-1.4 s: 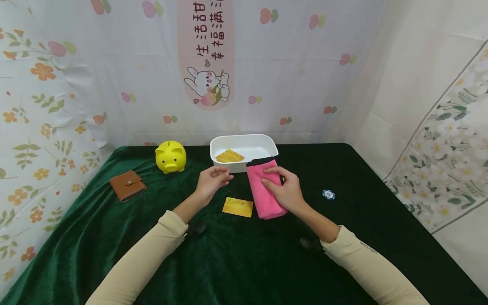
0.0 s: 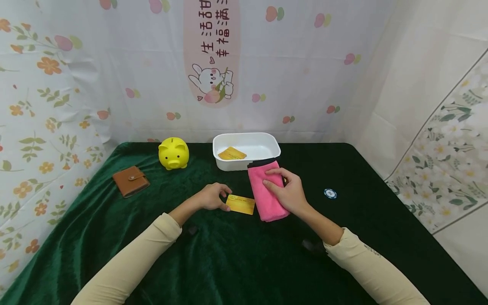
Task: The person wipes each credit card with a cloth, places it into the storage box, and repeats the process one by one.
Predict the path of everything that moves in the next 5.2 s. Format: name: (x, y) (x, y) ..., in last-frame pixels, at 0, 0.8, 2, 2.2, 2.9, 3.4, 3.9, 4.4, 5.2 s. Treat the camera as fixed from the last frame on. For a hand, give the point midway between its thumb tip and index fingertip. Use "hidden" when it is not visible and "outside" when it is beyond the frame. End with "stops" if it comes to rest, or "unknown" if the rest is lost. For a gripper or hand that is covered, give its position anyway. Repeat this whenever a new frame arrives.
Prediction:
pink cloth: (268, 191) (266, 195) (259, 197) (257, 195) (257, 194) (260, 188) (261, 178) (267, 174) (276, 172)
gold credit card: (240, 204) (240, 203) (237, 190) (237, 189) (238, 193) (238, 182) (240, 172) (243, 168) (244, 163)
left hand: (233, 202) (232, 198) (237, 186) (237, 185) (239, 184) (236, 180) (237, 172) (238, 169) (230, 165)
right hand: (267, 178) (265, 180) (257, 184) (256, 183) (255, 183) (259, 176) (261, 167) (267, 163) (277, 161)

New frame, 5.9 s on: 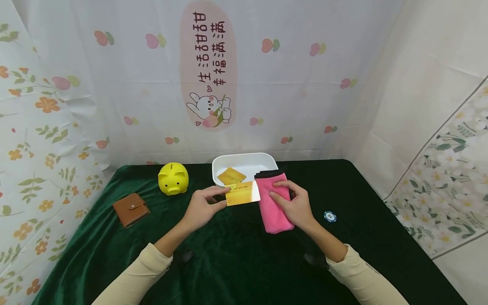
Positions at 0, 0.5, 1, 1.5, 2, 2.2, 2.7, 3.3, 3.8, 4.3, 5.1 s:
pink cloth: (274, 202) (273, 203) (263, 205) (252, 209) (250, 210) (251, 209) (256, 204) (263, 199) (271, 199) (279, 203) (302, 207)
gold credit card: (242, 193) (232, 182) (237, 197) (232, 204) (233, 201) (233, 200) (234, 198) (238, 194) (236, 183) (230, 177) (233, 178)
left hand: (232, 196) (228, 193) (235, 200) (235, 201) (236, 203) (237, 202) (235, 198) (233, 196) (228, 189) (226, 181) (259, 197)
right hand: (275, 191) (274, 190) (264, 193) (253, 197) (249, 200) (250, 199) (255, 193) (263, 188) (270, 186) (279, 190) (303, 194)

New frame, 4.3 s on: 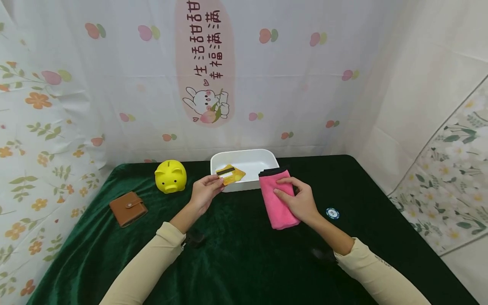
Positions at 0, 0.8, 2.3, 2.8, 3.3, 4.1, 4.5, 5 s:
pink cloth: (279, 200) (303, 204) (308, 211) (299, 213) (283, 210) (260, 204) (261, 205) (265, 203)
gold credit card: (289, 206) (289, 206) (288, 210) (277, 216) (257, 213) hidden hidden (242, 208)
left hand: (224, 178) (259, 194) (282, 200) (267, 206) (249, 203) (244, 198) stops
right hand: (279, 187) (304, 191) (309, 197) (299, 199) (283, 196) (260, 192) (260, 193) (265, 191)

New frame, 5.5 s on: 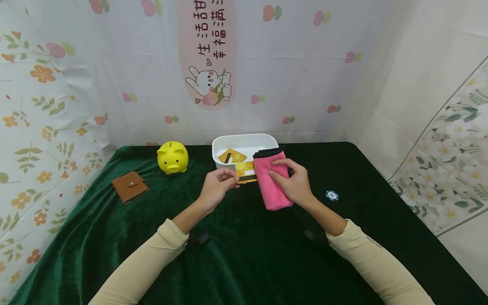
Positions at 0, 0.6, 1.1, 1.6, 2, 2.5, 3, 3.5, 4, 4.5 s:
pink cloth: (273, 180) (279, 178) (277, 179) (278, 181) (278, 178) (265, 182) (254, 186) (257, 183) (268, 179) (278, 178)
gold credit card: (246, 172) (248, 171) (250, 171) (246, 169) (241, 170) (239, 175) (239, 177) (238, 178) (243, 175) (244, 166)
right hand: (274, 168) (279, 166) (277, 167) (277, 168) (280, 166) (266, 170) (253, 175) (258, 173) (268, 167) (277, 167)

